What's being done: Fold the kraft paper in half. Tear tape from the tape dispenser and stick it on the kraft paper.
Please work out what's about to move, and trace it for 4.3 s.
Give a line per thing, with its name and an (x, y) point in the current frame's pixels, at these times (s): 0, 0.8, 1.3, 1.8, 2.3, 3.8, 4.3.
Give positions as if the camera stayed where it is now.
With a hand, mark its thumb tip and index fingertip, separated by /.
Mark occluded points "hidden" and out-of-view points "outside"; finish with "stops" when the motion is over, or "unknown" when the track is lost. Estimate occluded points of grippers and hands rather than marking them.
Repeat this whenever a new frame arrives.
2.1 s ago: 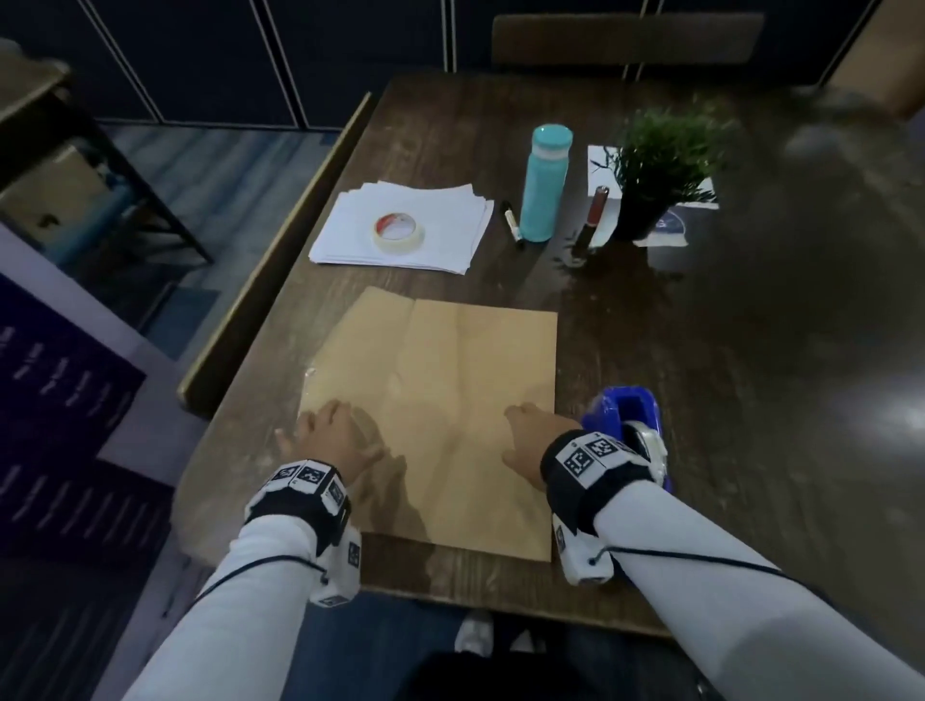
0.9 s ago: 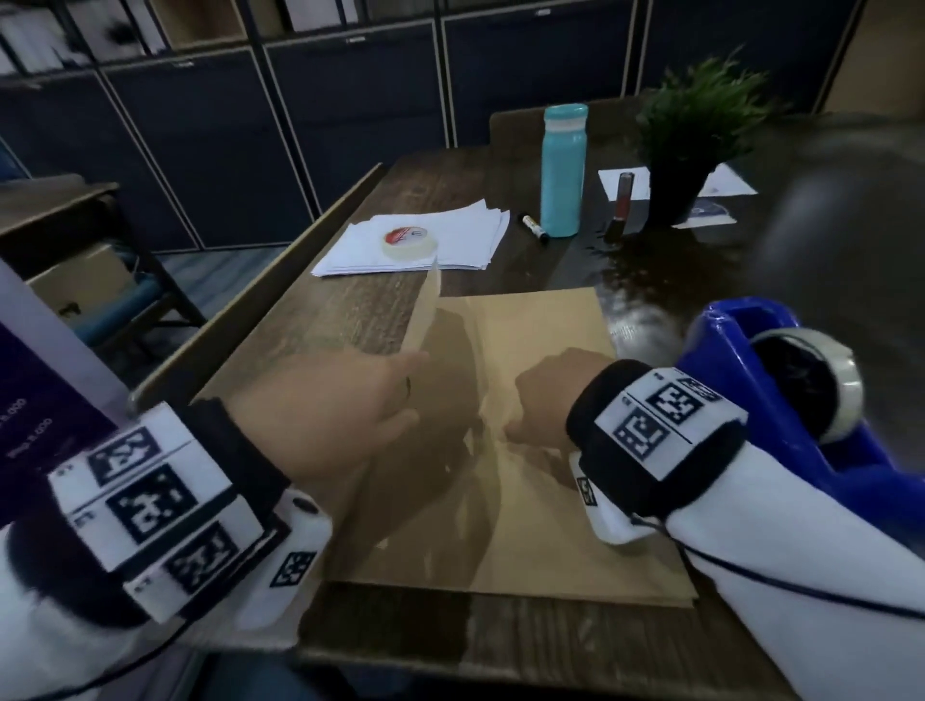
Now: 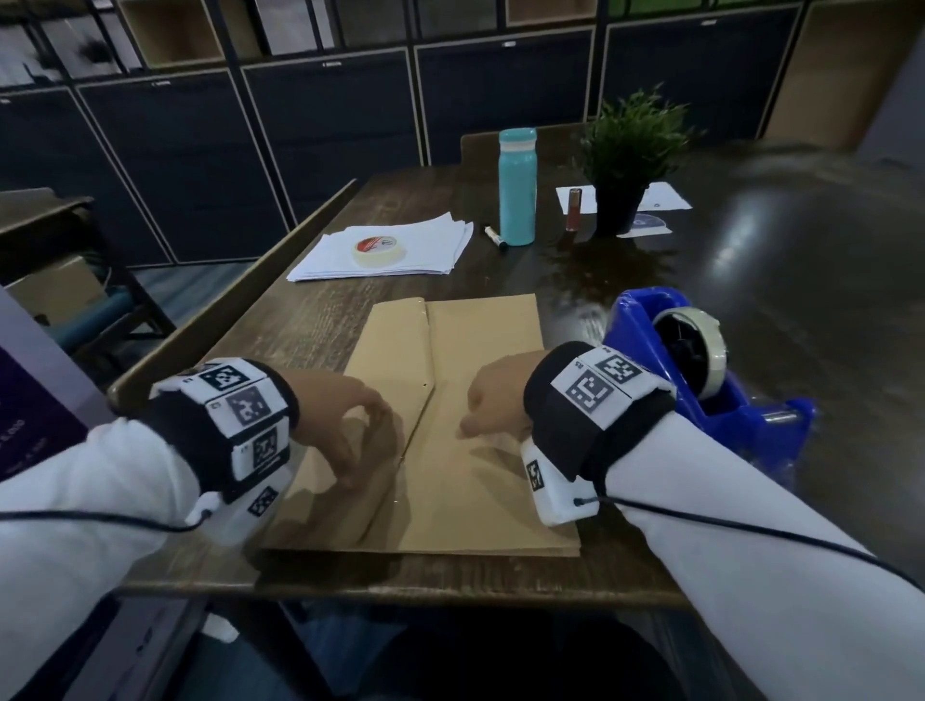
brown kraft paper envelope: (441, 412) (498, 409) stops
blue tape dispenser: (701, 383) (672, 395) (628, 389) (624, 386) (623, 386) (624, 386) (620, 369)
left hand: (349, 482)/(386, 407) (635, 352)/(661, 299) (596, 320)/(593, 298) (611, 320)/(619, 359) (628, 343)/(636, 382) (606, 334)/(612, 340) (612, 315)/(622, 329)
right hand: (456, 426)/(499, 428) (645, 379)/(706, 329) (591, 346)/(647, 301) (654, 251)/(653, 264) (628, 259)/(619, 287) (619, 270)/(625, 293) (669, 294)/(665, 294)

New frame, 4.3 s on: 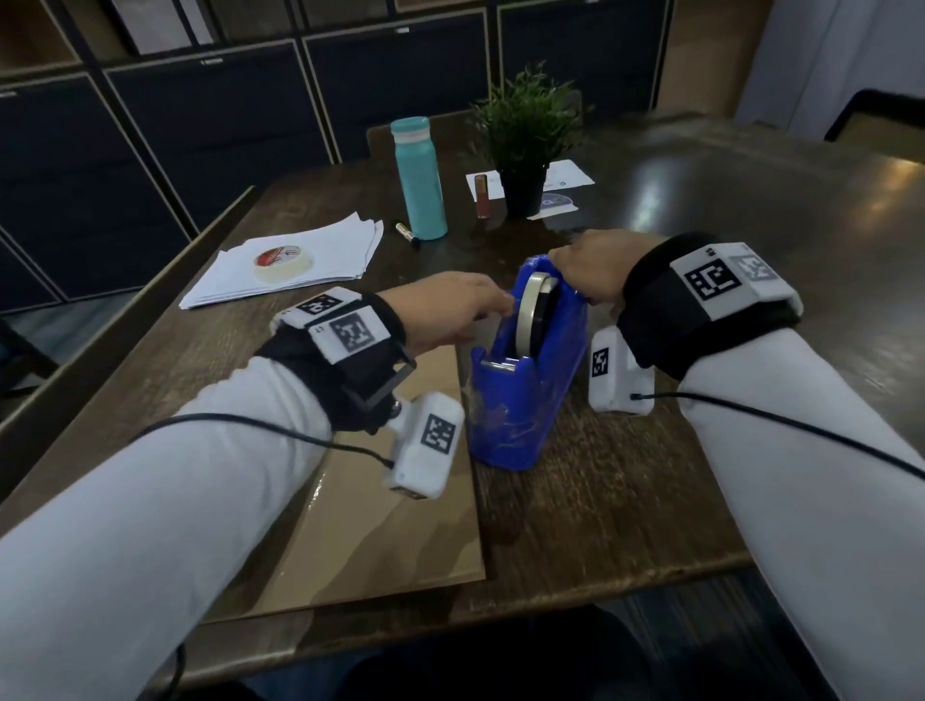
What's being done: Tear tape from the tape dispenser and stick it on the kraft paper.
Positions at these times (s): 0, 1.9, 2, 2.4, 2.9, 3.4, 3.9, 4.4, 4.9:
strip of clear tape: hidden hidden hidden hidden hidden (498, 373) (497, 373) (519, 372) (490, 377)
left hand: (513, 307)/(524, 319) (495, 370)/(505, 377) (496, 372)/(506, 380) (501, 365)/(498, 379) (499, 371)/(506, 384) (501, 382)/(486, 400) (500, 384)/(478, 410) (523, 380)/(502, 400) (496, 388)/(479, 409)
right hand: (567, 276)/(566, 276) (549, 265)/(554, 270) (547, 265)/(557, 276) unknown

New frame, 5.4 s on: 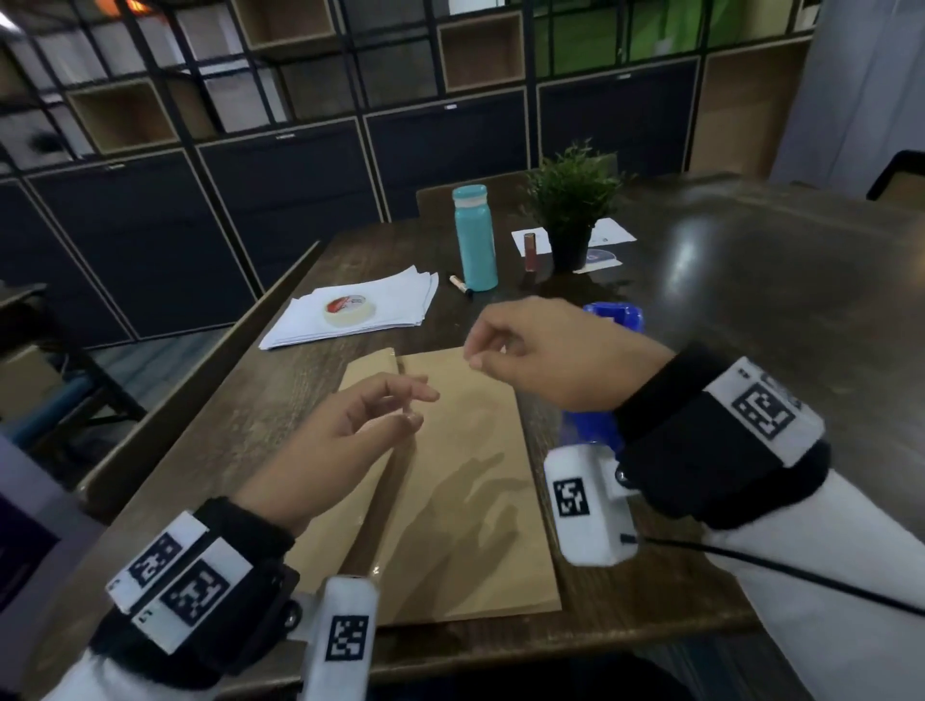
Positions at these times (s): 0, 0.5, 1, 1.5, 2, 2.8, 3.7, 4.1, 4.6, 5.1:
brown kraft paper envelope: (426, 477) (426, 477) (426, 477) (424, 455) (438, 437) stops
strip of clear tape: (429, 393) (385, 399) (356, 412) (371, 494) (377, 520) (370, 537) (364, 542) (367, 543) (369, 547) (373, 553)
left hand: (420, 417)/(445, 402) (373, 444)/(397, 424) (337, 456)/(351, 424) (327, 580)/(356, 518) (344, 566)/(366, 500) (343, 575)/(367, 504) (351, 541)/(371, 505) (362, 560)/(369, 505) (366, 581)/(370, 507) (364, 584)/(369, 508)
right hand: (470, 350)/(465, 358) (385, 389)/(386, 393) (358, 381)/(360, 388) (375, 450)/(377, 457) (377, 498)/(384, 509) (363, 523)/(380, 531) (363, 531)/(367, 551) (374, 530)/(378, 551) (374, 532)/(381, 554) (381, 531)/(384, 542)

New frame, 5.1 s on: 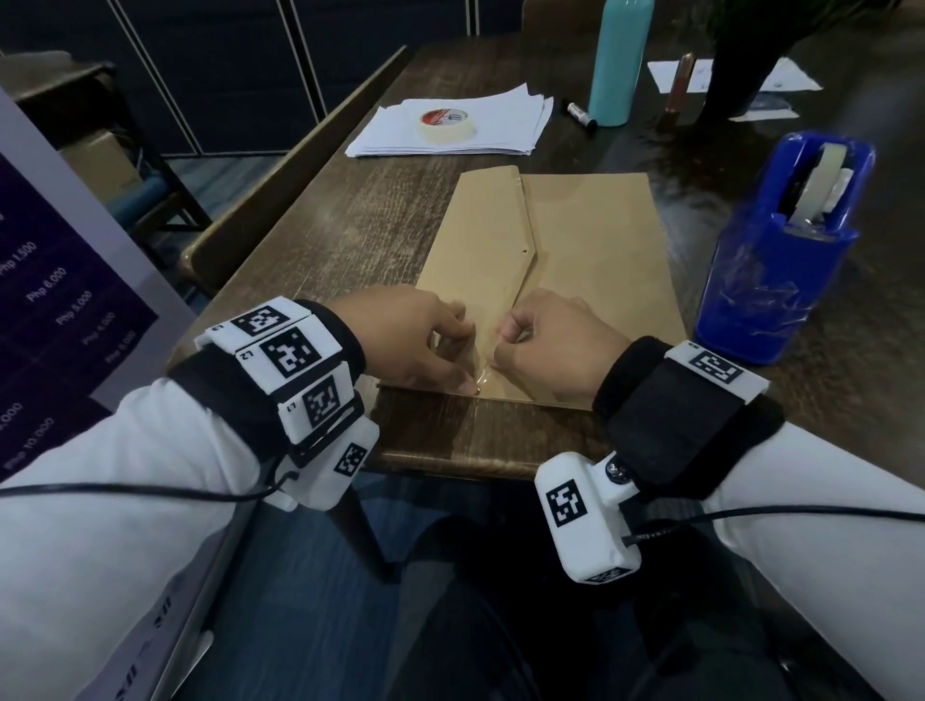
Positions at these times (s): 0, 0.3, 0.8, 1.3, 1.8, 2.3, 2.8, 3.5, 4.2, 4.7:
left hand: (476, 391)/(476, 326) (474, 388)/(477, 325) (470, 391)/(475, 327) (467, 393)/(478, 320) (464, 393)/(478, 320) (463, 395)/(477, 320) (462, 394)/(476, 321) (437, 394)/(463, 327) (702, 206)/(690, 223) (796, 165)/(773, 226)
right hand: (494, 347)/(496, 358) (492, 346)/(498, 366) (498, 348)/(500, 345) (464, 379)/(523, 349) (479, 358)/(524, 342) (474, 363)/(521, 341) (470, 374)/(522, 343) (518, 287)/(536, 297) (848, 105)/(850, 121) (816, 102)/(811, 204)

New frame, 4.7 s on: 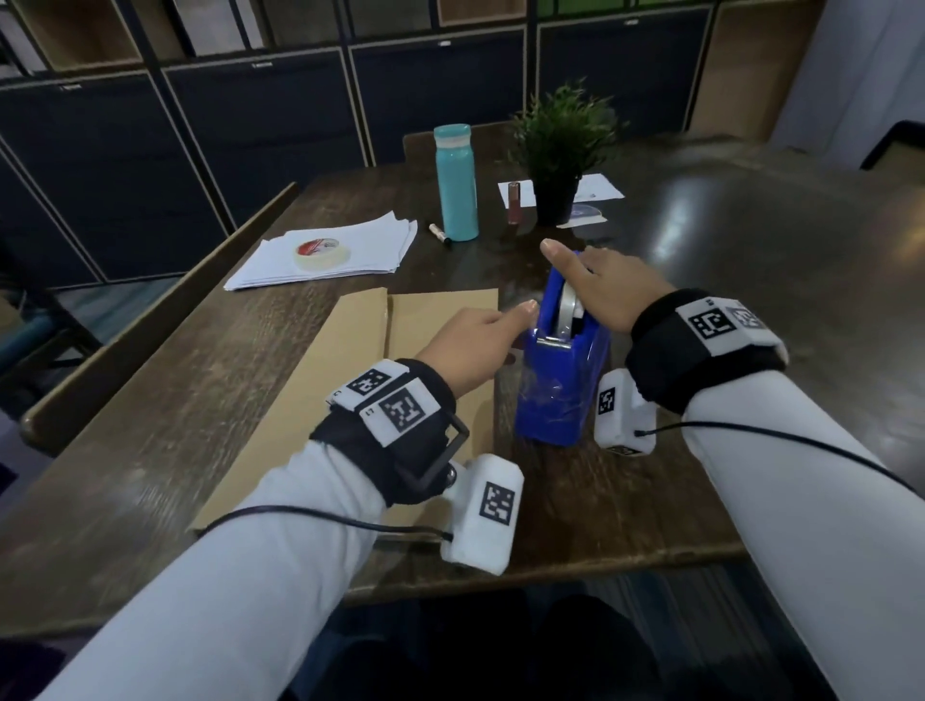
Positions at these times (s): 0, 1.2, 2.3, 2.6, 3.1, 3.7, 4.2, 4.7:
blue tape dispenser: (561, 354) (565, 353) (561, 354) (562, 353) (555, 335) stops
strip of clear tape: hidden hidden (556, 352) (553, 363) (430, 335) (342, 336) (296, 348) (311, 355)
left hand: (534, 293)/(542, 334) (562, 310)/(564, 329) (555, 359)/(548, 377) (553, 376)/(547, 388) (424, 339)/(442, 356) (320, 375)/(352, 361) (277, 392)/(315, 370) (262, 419)/(300, 397)
right hand: (545, 245)/(581, 308) (544, 235)/(593, 304) (543, 236)/(592, 302) (544, 234)/(589, 300) (489, 210)/(502, 212) (335, 320)/(346, 332) (288, 336)/(305, 338) (308, 331)/(324, 349)

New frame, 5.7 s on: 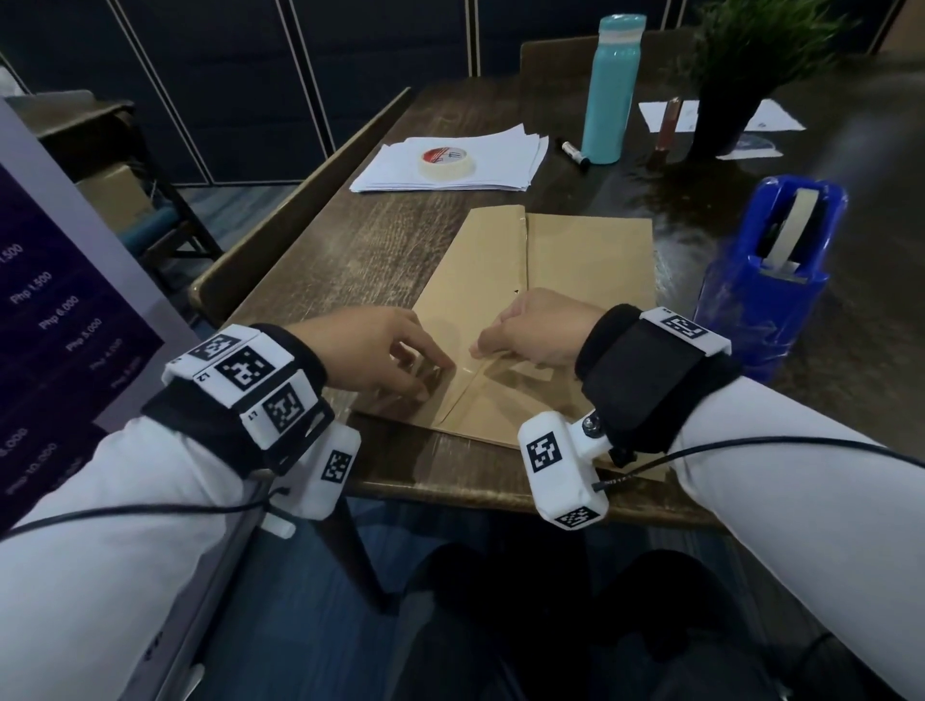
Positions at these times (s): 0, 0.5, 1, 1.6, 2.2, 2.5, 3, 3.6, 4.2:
left hand: (430, 399)/(455, 370) (433, 400)/(458, 369) (434, 395)/(457, 369) (463, 383)/(444, 360) (467, 398)/(446, 355) stops
right hand: (466, 348)/(501, 350) (464, 353)/(489, 353) (463, 354)/(482, 352) (465, 357)/(480, 358) (459, 360)/(479, 355) (462, 362)/(482, 354) (464, 366)/(481, 354) (465, 367)/(493, 350) (465, 376)/(502, 346)

